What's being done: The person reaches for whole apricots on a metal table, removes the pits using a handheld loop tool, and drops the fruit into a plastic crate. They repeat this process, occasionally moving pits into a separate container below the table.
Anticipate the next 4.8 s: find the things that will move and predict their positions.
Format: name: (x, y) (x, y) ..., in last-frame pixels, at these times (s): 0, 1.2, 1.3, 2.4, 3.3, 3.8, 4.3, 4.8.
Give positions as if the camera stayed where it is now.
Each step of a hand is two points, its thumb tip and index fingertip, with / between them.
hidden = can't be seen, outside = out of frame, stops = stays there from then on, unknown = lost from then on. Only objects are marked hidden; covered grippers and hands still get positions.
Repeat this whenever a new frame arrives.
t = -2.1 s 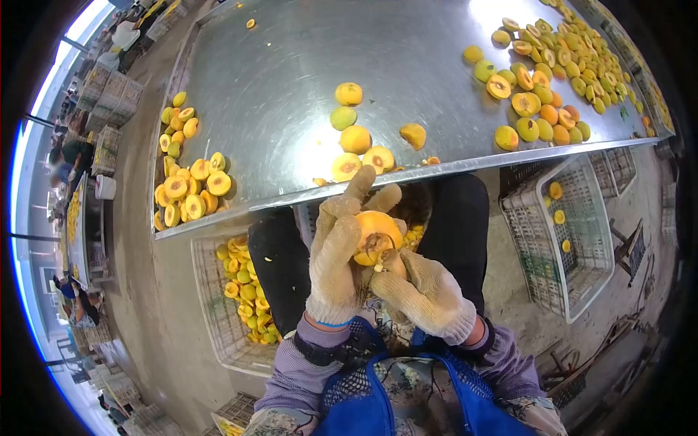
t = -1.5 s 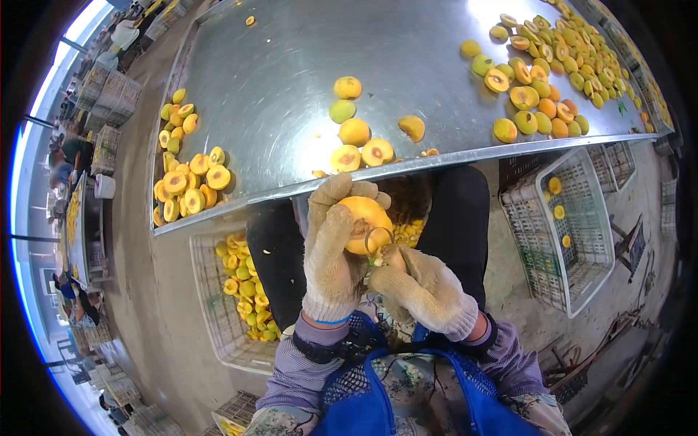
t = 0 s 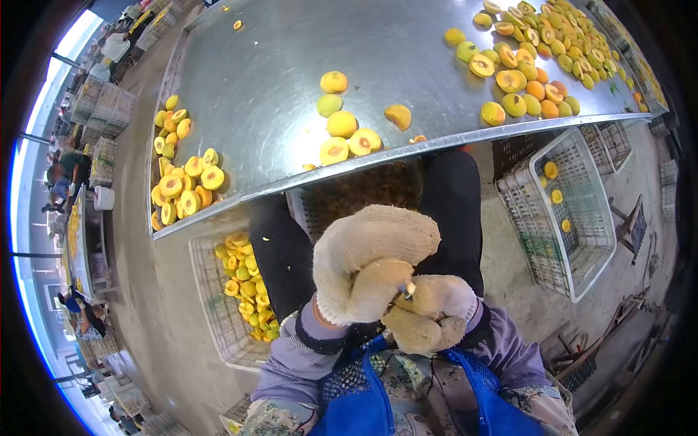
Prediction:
metal loop pitting tool: (408, 290) (366, 224) (368, 219) (391, 253) (358, 258) (358, 228) (361, 196) (371, 190)
yellow apricot half: (334, 150) (337, 140) (329, 133) (393, 200) hidden hidden hidden hidden
yellow apricot half: (364, 143) (364, 143) (364, 143) (364, 143) (364, 143) (351, 159) (331, 183) (333, 214)
left hand: (385, 260)/(407, 243) (343, 143)/(336, 135) (333, 130)/(337, 123) (393, 218)/(398, 189) (261, 203)/(251, 196) (380, 139)/(362, 130) (322, 171)/(338, 147) (331, 213)/(334, 185)
right hand: (405, 285)/(414, 326) (367, 241)/(378, 268) (368, 237)/(379, 263) (390, 264)/(400, 300) (371, 283)/(391, 306) (369, 232)/(372, 272) (358, 211)/(354, 242) (344, 210)/(345, 196)

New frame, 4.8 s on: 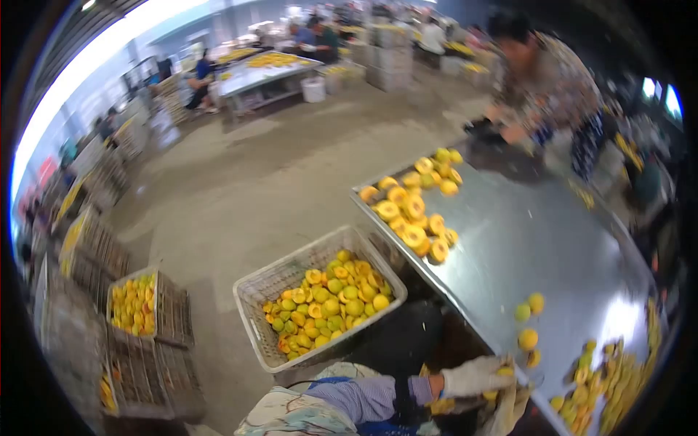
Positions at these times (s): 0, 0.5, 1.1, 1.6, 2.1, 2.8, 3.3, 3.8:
metal loop pitting tool: (530, 387) (521, 387) (517, 388) (520, 387) (492, 383) (496, 394) (499, 403) hidden
left hand: (511, 378)/(512, 365) (502, 346)/(510, 352) (508, 384)/(516, 376) (514, 359)/(515, 359) (507, 345)/(516, 346) (512, 384)/(533, 373) (519, 386)/(526, 384) (524, 397)/(526, 392)
right hand: (514, 382)/(515, 376) (495, 393)/(500, 388) (494, 397)/(503, 393) (498, 391)/(506, 388) (478, 397)/(475, 395) (480, 412)/(467, 419) (480, 420)/(469, 422) (489, 417)/(481, 420)

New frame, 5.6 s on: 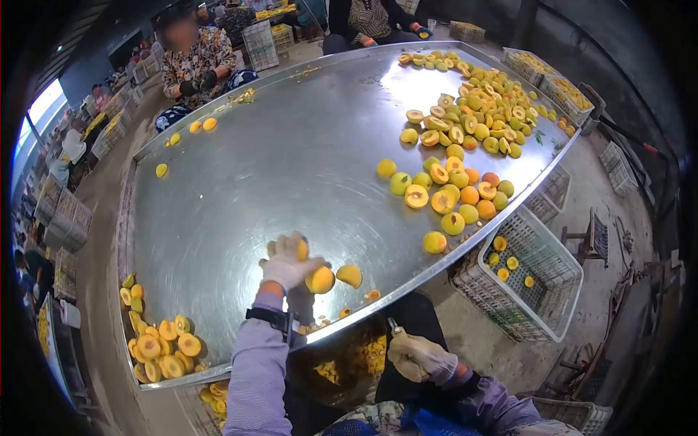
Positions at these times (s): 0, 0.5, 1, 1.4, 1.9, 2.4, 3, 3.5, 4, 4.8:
metal loop pitting tool: (394, 328) (389, 335) (333, 393) (340, 409) (353, 408) (356, 410) (348, 411) (356, 423) (367, 427) (337, 420)
yellow apricot half: (299, 250) (275, 298) (306, 386) (326, 411) (336, 408) (320, 413) (331, 419) (346, 417) (359, 433) (261, 410)
green apricot half: (273, 249) (258, 296) (246, 340) stops
left hand: (320, 262)/(297, 240) (286, 309)/(276, 292) (267, 367)/(303, 355) (295, 401)/(323, 379) (339, 405)/(340, 384) (319, 406)/(319, 381) (305, 415)/(311, 387) (335, 413)/(334, 396) (350, 434)/(367, 420) (237, 391)/(253, 384)
right hand: (393, 342)/(398, 358) (388, 350)/(392, 361) (338, 414)/(352, 414) (342, 429)/(354, 430) (354, 432)/(361, 435) (358, 427)/(364, 428) (352, 432)/(353, 424) outside outside outside

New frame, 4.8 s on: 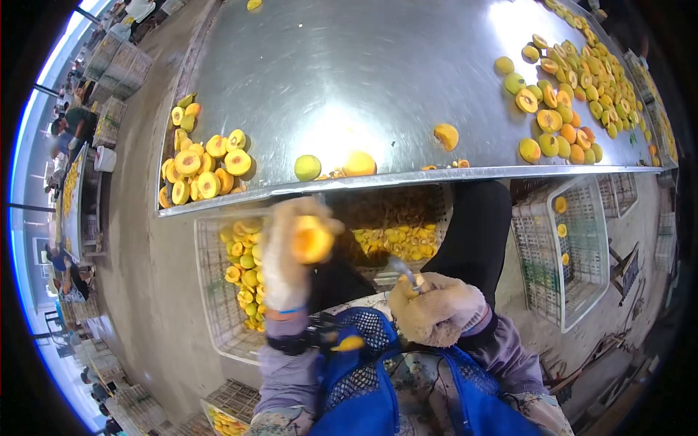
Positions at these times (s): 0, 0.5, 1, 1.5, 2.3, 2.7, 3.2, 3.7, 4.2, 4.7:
metal loop pitting tool: (408, 275) (407, 244) (409, 225) (407, 245) (412, 211) (379, 228) (400, 227) (374, 222) (348, 216) (356, 218)
large orange-yellow apricot half: (359, 165) (360, 146) (396, 202) (403, 222) hidden hidden hidden hidden hidden hidden
left hand: (289, 207)/(311, 205) (374, 158)/(355, 137) (372, 160)/(410, 166) (393, 186)/(420, 196) (369, 220)/(388, 218) (358, 237)/(363, 207) (351, 234)/(372, 221) (355, 226)/(371, 214) (322, 248)/(340, 240) (327, 245)/(339, 230)
right hand: (410, 307)/(400, 314) (404, 274)/(408, 292) (402, 255)/(409, 260) (401, 276)/(405, 279) (388, 237)/(395, 216) (350, 248)/(368, 222) (369, 245)/(379, 227) (360, 246)/(374, 223) (339, 241)/(349, 217) (336, 256)/(342, 235)

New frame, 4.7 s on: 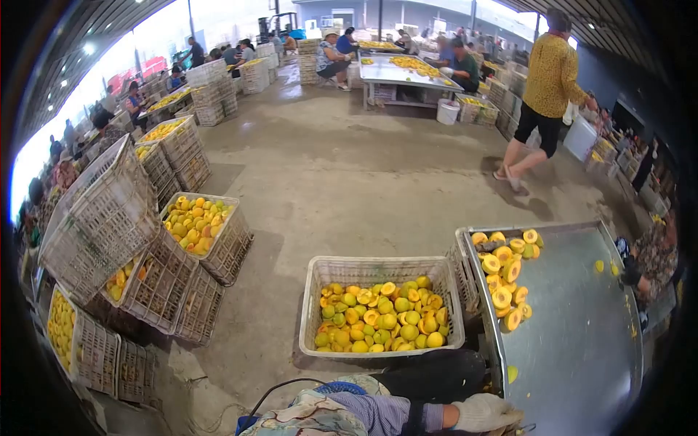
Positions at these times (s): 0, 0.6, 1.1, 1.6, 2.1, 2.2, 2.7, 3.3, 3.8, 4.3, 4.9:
metal loop pitting tool: (523, 429) (492, 424) (493, 427) (493, 433) outside outside hidden hidden hidden hidden outside
large orange-yellow apricot half: hidden (505, 404) (509, 418) (514, 428) (508, 431) (511, 427) (508, 405) (506, 394) (503, 399) (508, 427) (522, 433)
left hand: (512, 421)/(505, 420) (519, 372)/(520, 396) (524, 392)/(519, 409) (533, 418)/(522, 423) (533, 421)/(518, 431) (523, 423)/(523, 426) (517, 413)/(516, 408) (516, 408)/(517, 403) (513, 408)/(509, 405) (521, 417)/(521, 422) (540, 415)/(531, 428)
right hand: (498, 425)/(504, 423) (479, 431)/(484, 433) (482, 430)/(485, 433) outside outside outside (467, 435)/(464, 435) (491, 416)/(474, 434) (485, 422)/(475, 433) outside outside

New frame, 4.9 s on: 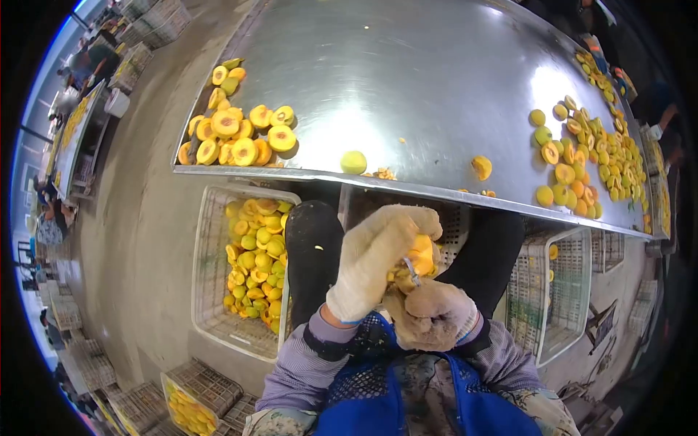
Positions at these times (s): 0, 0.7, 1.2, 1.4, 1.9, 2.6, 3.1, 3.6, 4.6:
metal loop pitting tool: (412, 271) (400, 264) (425, 229) (425, 230) (431, 257) (452, 270) (446, 301) (449, 279) (497, 244)
green apricot half: (353, 162) (354, 162) (398, 186) (408, 210) (438, 234) (443, 256) (446, 272) (367, 231) hidden
left hand: (400, 219)/(427, 221) (366, 162)/(342, 152) (389, 148)/(414, 156) (398, 169)/(427, 178) (449, 196)/(456, 209) (476, 228)/(473, 228) (492, 267)/(493, 252) (378, 211)/(381, 202) (481, 165)/(483, 162)
right hand: (414, 301)/(418, 323) (404, 292)/(411, 299) (416, 253)/(425, 263) (416, 255)/(421, 264) (421, 277)/(427, 281) (445, 295)/(449, 312) (442, 329)/(434, 336) (456, 305)/(447, 320) (488, 266)/(483, 278)

